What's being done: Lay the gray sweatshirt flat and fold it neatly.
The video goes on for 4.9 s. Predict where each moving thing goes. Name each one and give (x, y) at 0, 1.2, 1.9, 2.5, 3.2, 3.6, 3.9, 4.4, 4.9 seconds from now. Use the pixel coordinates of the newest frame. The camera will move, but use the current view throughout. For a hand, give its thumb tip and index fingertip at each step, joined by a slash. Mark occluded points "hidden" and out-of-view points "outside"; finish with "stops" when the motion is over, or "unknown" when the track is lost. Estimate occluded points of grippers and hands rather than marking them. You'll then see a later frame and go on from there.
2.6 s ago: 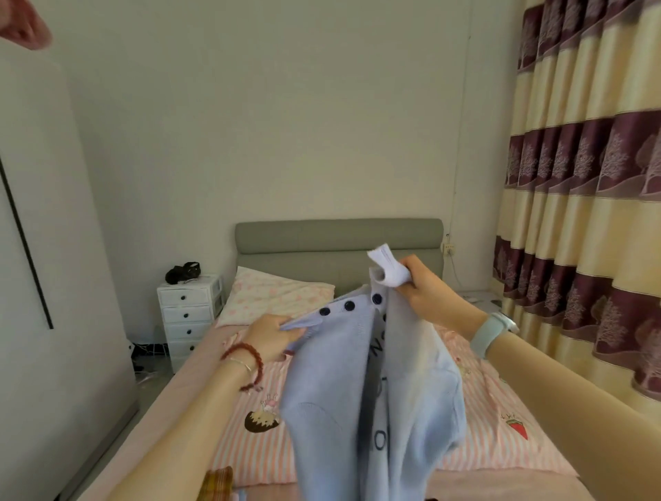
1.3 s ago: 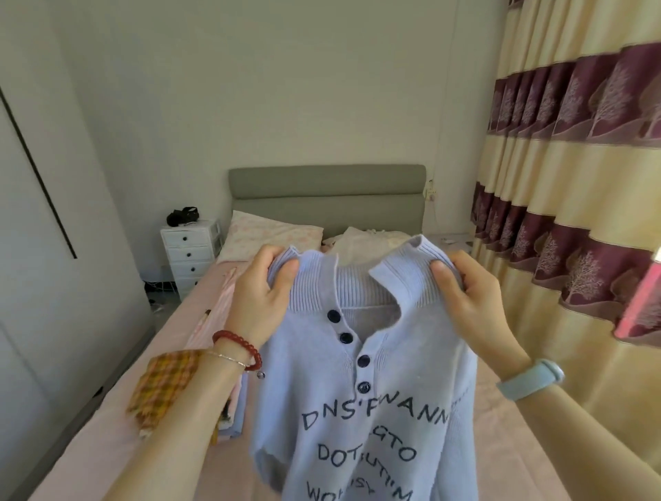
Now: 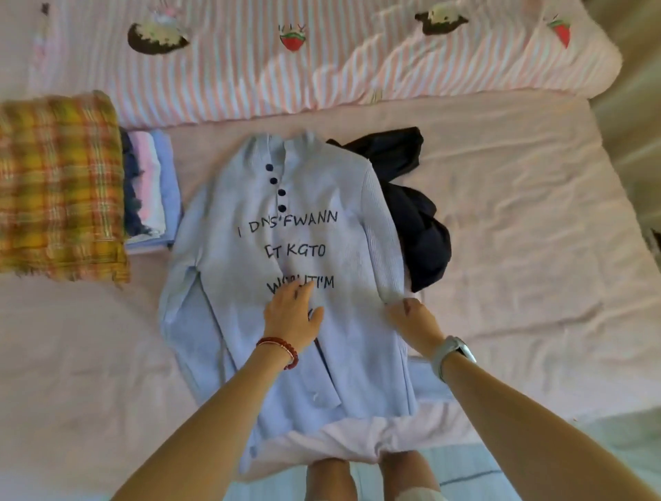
gray sweatshirt: (299, 284) (343, 259) (360, 248) (305, 281) (301, 276) (304, 285) (312, 298) (315, 293) (298, 295)
left hand: (317, 302)/(309, 277) (397, 170)/(392, 171) (385, 155)/(379, 141) (212, 305)/(219, 310) (259, 386)/(248, 402) (222, 413)/(215, 426) (241, 447)/(228, 401) (211, 397)/(213, 411) (150, 403)/(147, 400)
right hand: (392, 306)/(393, 314) (519, 208)/(517, 205) (534, 152)/(537, 152) (325, 347)/(309, 328) (415, 376)/(418, 380) (466, 374)/(459, 362) (450, 395)/(440, 353) (324, 391)/(314, 370) (234, 340)/(225, 339)

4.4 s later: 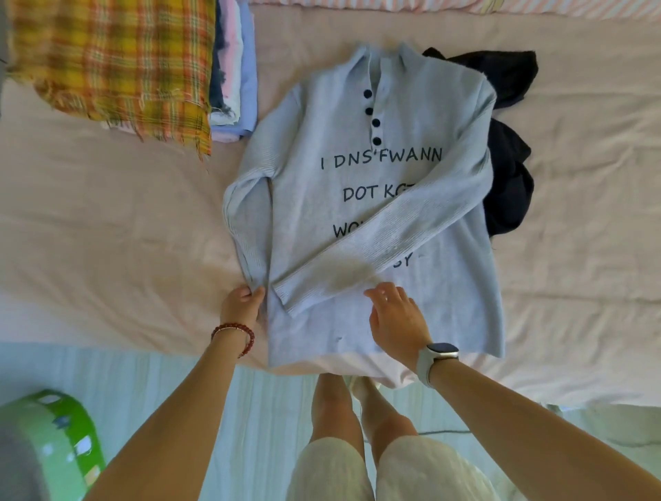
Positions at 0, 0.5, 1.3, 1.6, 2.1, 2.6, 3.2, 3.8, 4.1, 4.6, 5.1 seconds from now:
gray sweatshirt: (377, 212) (371, 202) (368, 199) (373, 203) (372, 210) (376, 213) (377, 200) (382, 175) (384, 236) (386, 249) (385, 252)
left hand: (261, 288)/(262, 300) (212, 274)/(210, 271) (180, 261)/(173, 259) (295, 245)/(305, 243) (309, 168)/(326, 153) (316, 155)/(321, 128) (315, 96)/(289, 70) (321, 60)/(310, 76) (278, 249)/(302, 228) (322, 184)/(318, 155) (298, 195)/(295, 172)
right hand: (372, 304)/(364, 284) (295, 236)/(285, 235) (301, 249)/(286, 243) (349, 240)/(336, 250) (397, 231)/(396, 230) (468, 263)/(476, 251) (445, 97)/(452, 66) (446, 57)/(449, 60) (461, 219)/(468, 225) (441, 184)/(436, 155) (445, 177)/(443, 162)

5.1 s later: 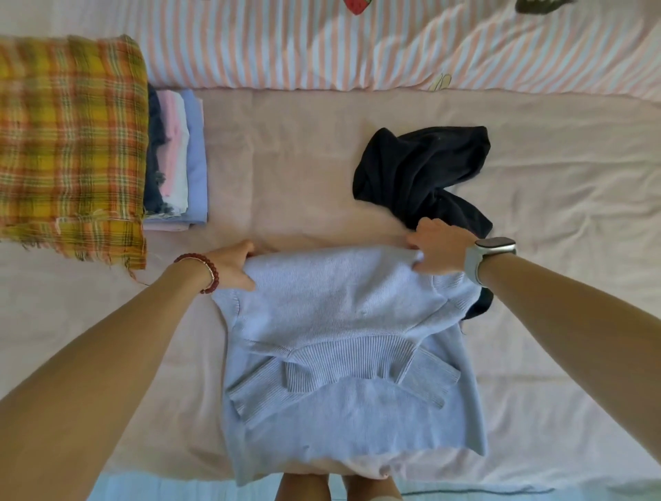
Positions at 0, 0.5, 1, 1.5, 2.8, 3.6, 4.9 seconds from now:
gray sweatshirt: (351, 346) (336, 276) (336, 329) (335, 327) (270, 346) (259, 338) outside
left hand: (255, 287)/(252, 259) (223, 238)/(213, 205) (248, 406)/(241, 381) (315, 326)/(304, 289) (187, 315)/(227, 314) (200, 300)/(198, 313) outside
right hand: (408, 261)/(406, 243) (447, 226)/(442, 206) (438, 389)/(418, 352) (369, 320)/(372, 290) (260, 363)/(259, 317) (267, 328)/(260, 291) outside

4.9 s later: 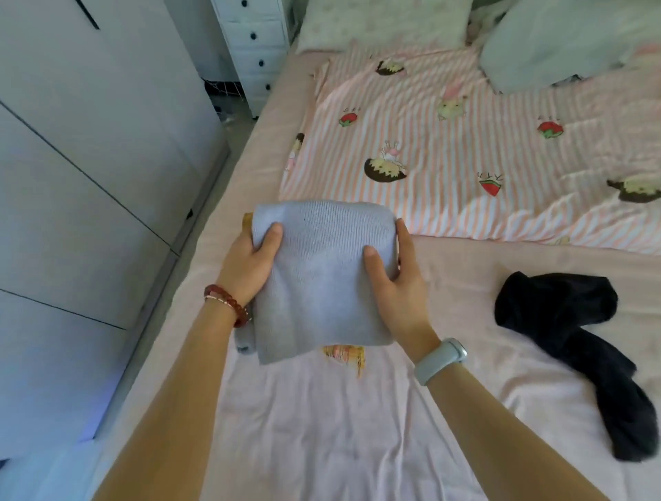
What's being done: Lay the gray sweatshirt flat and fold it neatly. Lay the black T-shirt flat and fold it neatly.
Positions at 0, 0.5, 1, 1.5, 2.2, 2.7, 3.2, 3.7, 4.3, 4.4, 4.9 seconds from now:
gray sweatshirt: (322, 277) (295, 262) (300, 259) stops
black collared T-shirt: (573, 336) (573, 336) (573, 336) (573, 336) (494, 395) (489, 358) (546, 270) (478, 329) (479, 362) (474, 388) (475, 383)
left hand: (279, 220)/(281, 218) (285, 240)/(276, 212) (292, 255)/(286, 229) (456, 406)/(451, 364) (493, 378)/(479, 359) (520, 310)/(522, 311) (552, 318)/(558, 257) (501, 397)/(502, 353) (444, 454)/(443, 433) (447, 499)/(439, 462) (413, 434)/(407, 439)
right hand: (368, 245)/(397, 214) (313, 249)/(308, 216) (343, 263)/(343, 238) (539, 389)/(557, 364) (562, 435)/(556, 416) (599, 346)/(591, 347) outside (586, 422)/(580, 385) (605, 490)/(606, 485) outside (611, 493)/(601, 487)

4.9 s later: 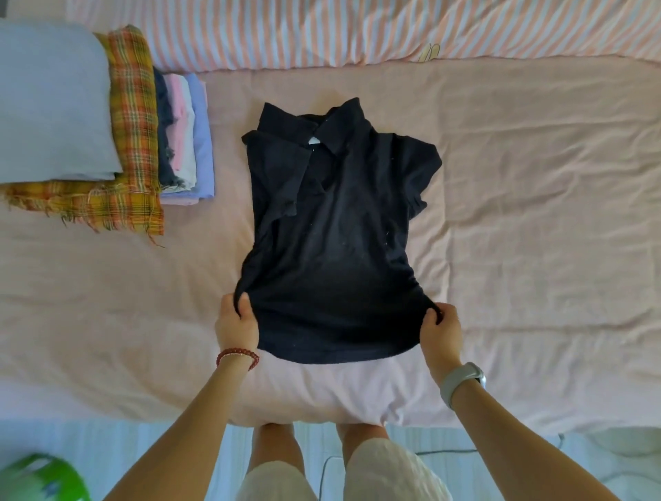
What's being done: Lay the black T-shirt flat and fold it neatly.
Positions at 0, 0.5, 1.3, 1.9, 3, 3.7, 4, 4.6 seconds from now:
black collared T-shirt: (330, 238) (332, 252) (325, 248) (330, 250) (324, 254) (330, 248) (324, 249) (322, 251)
left hand: (242, 294)/(244, 300) (260, 269)/(243, 252) (216, 202)/(219, 204) (297, 208)/(282, 183) (328, 215)/(318, 191) (344, 218)/(345, 204) (279, 175)/(263, 145) (272, 130)/(267, 133)
right hand: (431, 309)/(426, 306) (421, 260)/(428, 250) (430, 174)/(426, 175) (411, 171)/(421, 170) (381, 284)/(393, 270) (408, 300)/(405, 298) (369, 176)/(380, 143) (348, 120)/(370, 99)

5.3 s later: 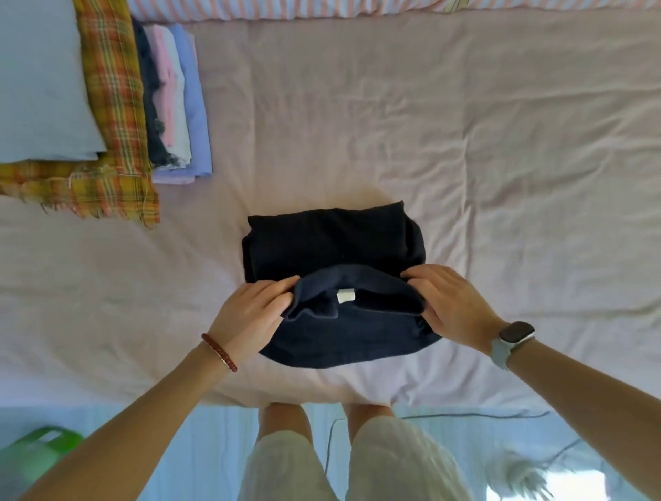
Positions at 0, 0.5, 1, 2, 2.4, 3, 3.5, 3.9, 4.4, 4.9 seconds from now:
black collared T-shirt: (336, 284) (339, 298) (341, 296) (292, 309) (286, 319) (309, 295) (254, 269) outside outside (2, 49)
left hand: (277, 307)/(285, 299) (309, 324)/(310, 317) (310, 294)/(297, 254) (283, 298)/(256, 279) (271, 299)/(277, 288) (248, 300)/(245, 322) (168, 245)/(165, 234) outside outside outside
right hand: (418, 294)/(409, 287) (391, 320)/(380, 302) (393, 263)/(410, 225) (293, 255)/(285, 230) (283, 272)/(297, 268) (351, 256)/(358, 248) (329, 232)/(331, 221) outside outside (28, 31)/outside

